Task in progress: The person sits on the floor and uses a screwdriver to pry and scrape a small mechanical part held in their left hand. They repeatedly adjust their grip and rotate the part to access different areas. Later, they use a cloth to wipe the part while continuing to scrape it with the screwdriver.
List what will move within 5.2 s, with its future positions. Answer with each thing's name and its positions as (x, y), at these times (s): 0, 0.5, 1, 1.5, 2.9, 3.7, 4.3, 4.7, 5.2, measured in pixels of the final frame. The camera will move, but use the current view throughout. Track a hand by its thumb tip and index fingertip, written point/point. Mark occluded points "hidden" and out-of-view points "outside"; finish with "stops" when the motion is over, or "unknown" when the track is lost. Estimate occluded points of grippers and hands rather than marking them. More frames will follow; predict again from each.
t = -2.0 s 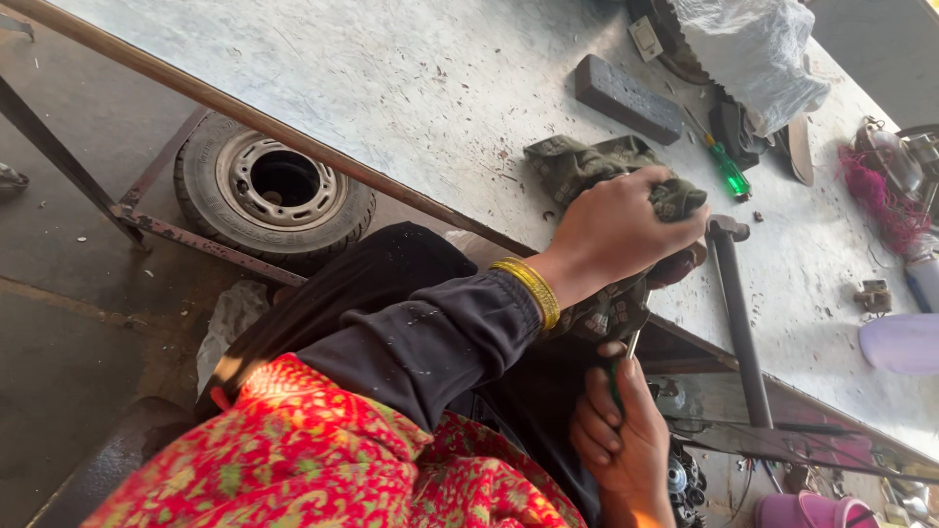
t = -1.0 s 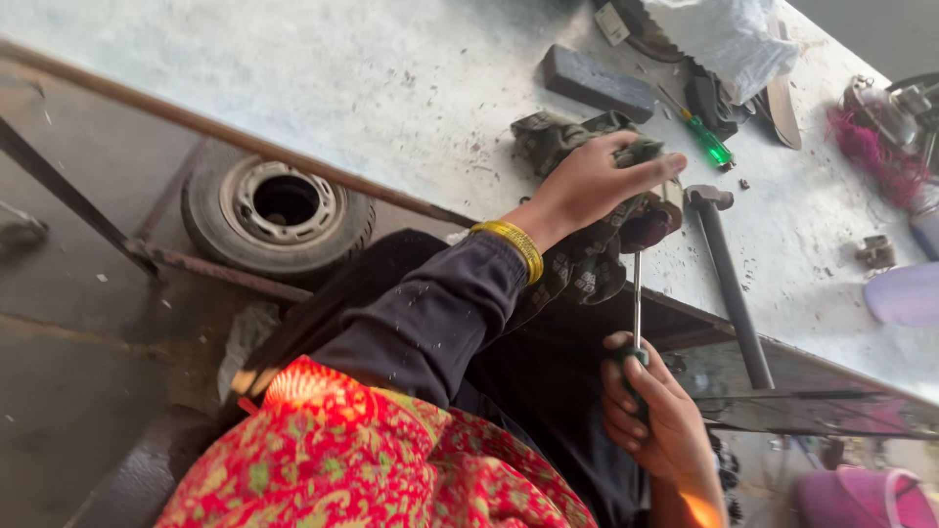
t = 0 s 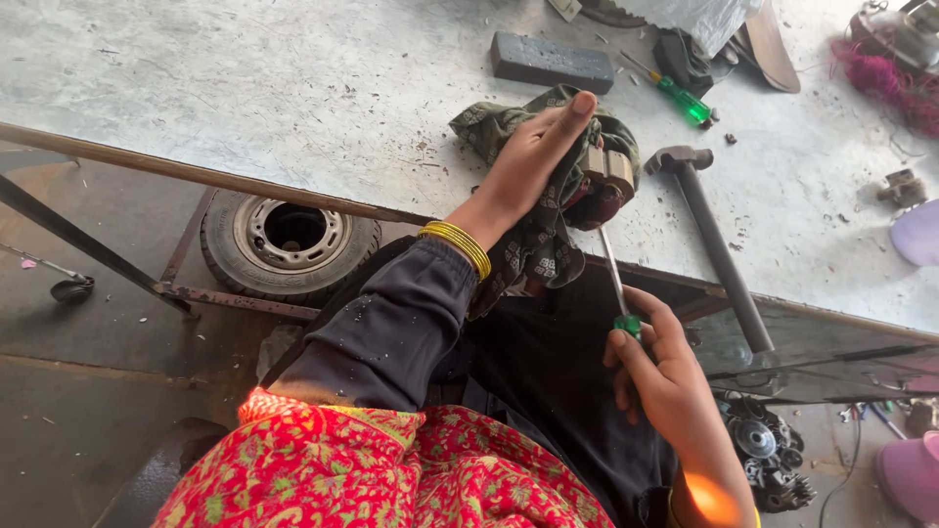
screwdriver with dark green handle: (627, 320) (637, 305) (649, 269) (651, 269) (643, 269) (623, 264) (601, 275) (585, 284) (595, 286)
left hand: (577, 110)/(591, 110) (575, 127)/(591, 138) (615, 167)/(578, 121) (605, 240)/(601, 128) (604, 238)/(581, 136) (605, 161)/(566, 113) (596, 119)/(562, 116) (584, 98)/(568, 153) (611, 112)/(584, 116)
right hand: (617, 338)/(622, 295) (623, 322)/(640, 281) (631, 282)/(651, 248) (630, 287)/(648, 252) (614, 290)/(644, 249) (610, 280)/(617, 221) (591, 274)/(597, 219) (584, 301)/(590, 232) (594, 302)/(590, 251)

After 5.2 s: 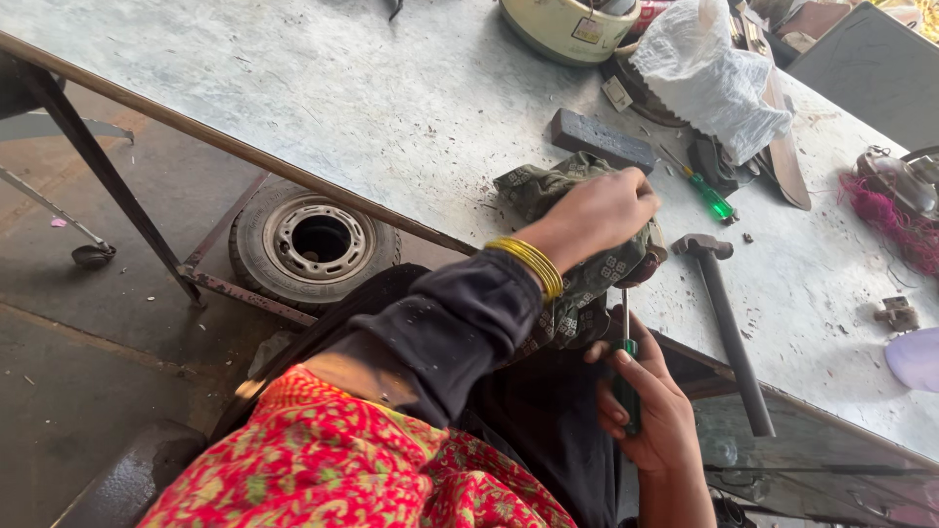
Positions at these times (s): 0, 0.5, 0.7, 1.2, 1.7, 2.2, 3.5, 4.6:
screwdriver with dark green handle: (627, 343) (634, 353) (640, 368) (668, 398) (677, 415) (668, 405) (662, 394) (594, 337)
small metal motor stator with copper windings: (641, 249) (640, 258) (636, 260) (633, 278) (628, 289) (629, 284) (654, 292) (648, 249)
olive green patterned cloth: (580, 242) (579, 250) (580, 248) (589, 265) (581, 275) (577, 275) (606, 273) (595, 214)
left hand: (663, 198)/(633, 196) (645, 187)/(596, 236) (639, 183)/(598, 234) (659, 198)/(646, 242) (672, 193)/(663, 253) (691, 193)/(678, 251) (677, 213)/(636, 264) (634, 168)/(619, 223)
right hand: (626, 357)/(624, 312) (633, 363)/(630, 315) (639, 382)/(635, 331) (662, 411)/(661, 372) (675, 439)/(676, 393) (659, 422)/(669, 373) (665, 408)/(660, 365) (602, 331)/(594, 333)

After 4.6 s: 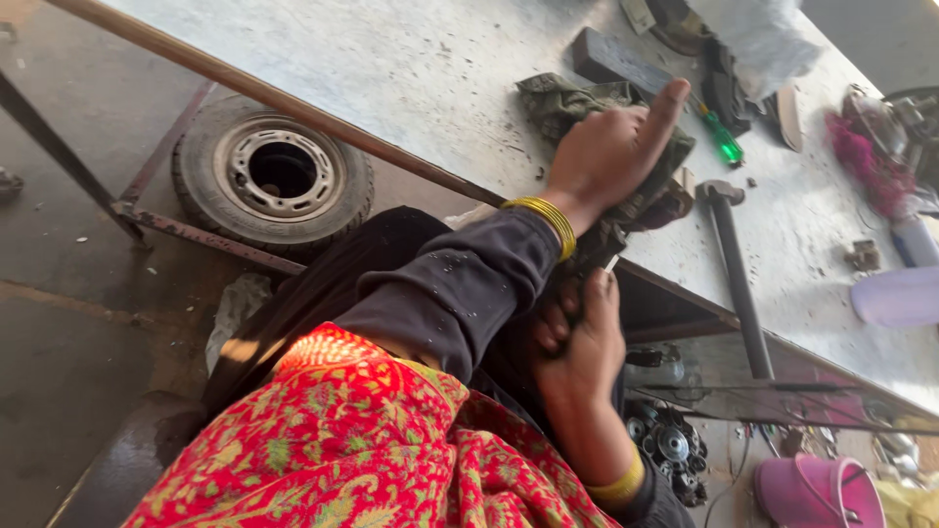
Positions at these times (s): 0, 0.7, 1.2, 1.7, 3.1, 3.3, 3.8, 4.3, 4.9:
screwdriver with dark green handle: (594, 287) (656, 314) (649, 301) (625, 288) (630, 336) (603, 329) (588, 352) (569, 269) (626, 320)
small metal motor stator with copper windings: (663, 195) (663, 226) (665, 212) (658, 196) (636, 186) (633, 181) (625, 167) stops
olive green patterned cloth: (609, 153) (593, 205) (601, 198) (596, 184) (586, 170) (576, 164) (555, 164) (562, 134) (564, 130)
left hand: (665, 100)/(630, 164) (611, 262)/(645, 178) (661, 245)/(634, 156) (664, 208)/(628, 145) (604, 213)/(615, 111) (602, 204)/(603, 106) (609, 177)/(583, 88) (629, 166)/(577, 83) (644, 146)/(593, 82)
right hand: (604, 281)/(594, 283) (676, 322)/(654, 297) (670, 309)/(657, 288) (642, 292)/(640, 276) (629, 355)/(636, 302) (596, 348)/(605, 297) (594, 390)/(583, 325) (560, 304)/(572, 243) (619, 348)/(625, 287)

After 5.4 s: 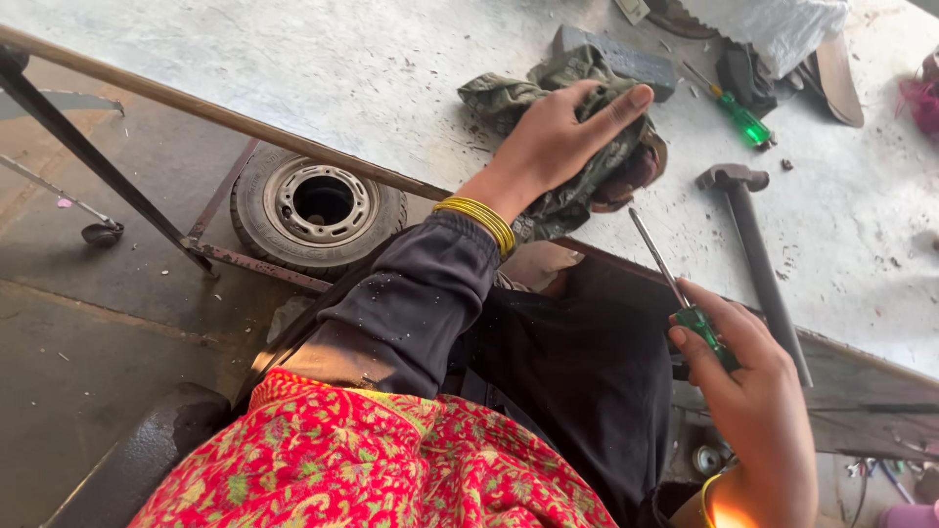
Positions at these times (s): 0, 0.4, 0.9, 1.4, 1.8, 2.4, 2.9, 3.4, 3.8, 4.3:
screwdriver with dark green handle: (687, 311) (654, 305) (633, 294) (643, 296) (672, 315) (691, 300) (684, 303) (684, 303) (684, 307) (698, 307)
small metal motor stator with copper windings: (632, 166) (633, 186) (639, 184) (639, 181) (627, 186) (633, 180) (621, 181) (621, 183) (623, 183) (632, 188)
left hand: (645, 108)/(596, 76) (657, 133)/(627, 125) (672, 172)/(631, 135) (670, 197)/(625, 108) (663, 175)/(620, 120) (630, 166)/(629, 114) (634, 166)/(598, 115) (625, 165)/(604, 113) (627, 166)/(620, 128) (636, 168)/(620, 119)
right hand: (674, 335)/(687, 282) (643, 323)/(651, 274) (623, 309)/(635, 260) (626, 318)/(646, 260) (659, 339)/(672, 283) (672, 316)/(694, 266) (667, 326)/(686, 271) (667, 321)/(687, 271) (667, 326)/(685, 272) (684, 332)/(698, 276)

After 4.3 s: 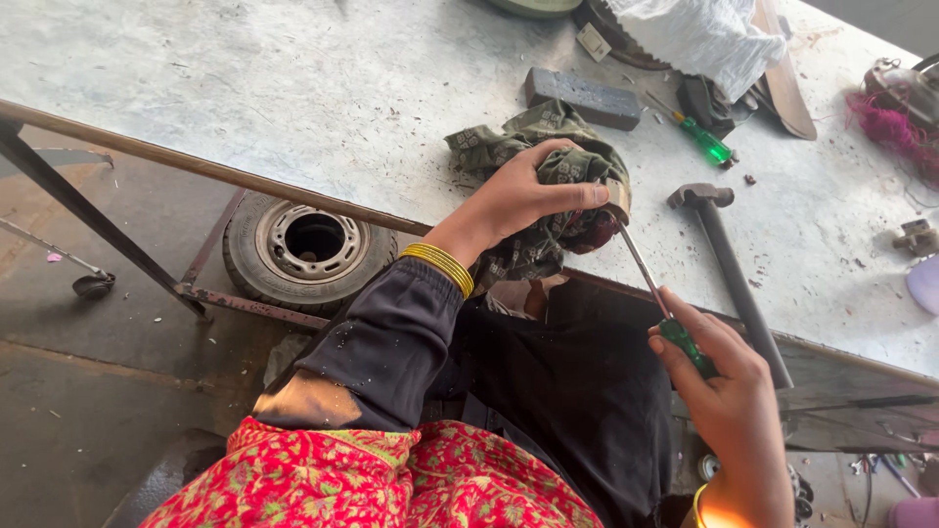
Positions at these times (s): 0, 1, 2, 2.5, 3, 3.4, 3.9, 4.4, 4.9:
screwdriver with dark green handle: (669, 321) (675, 319) (626, 284) (731, 303) (684, 315) (685, 331) (664, 303) stops
left hand: (598, 197)/(584, 152) (593, 197)/(587, 164) (595, 201)/(574, 147) (595, 202)/(582, 155) (588, 198)/(583, 164) (599, 201)/(584, 166) (605, 179)/(550, 140) (600, 190)/(562, 141) (603, 213)/(591, 182)
right hand: (659, 346)/(666, 292) (643, 326)/(661, 311) (594, 265)/(599, 271) (698, 287)/(710, 279) (686, 345)/(685, 298) (687, 359)/(684, 307) (665, 320)/(665, 279) (653, 323)/(657, 279) (653, 327)/(658, 286)

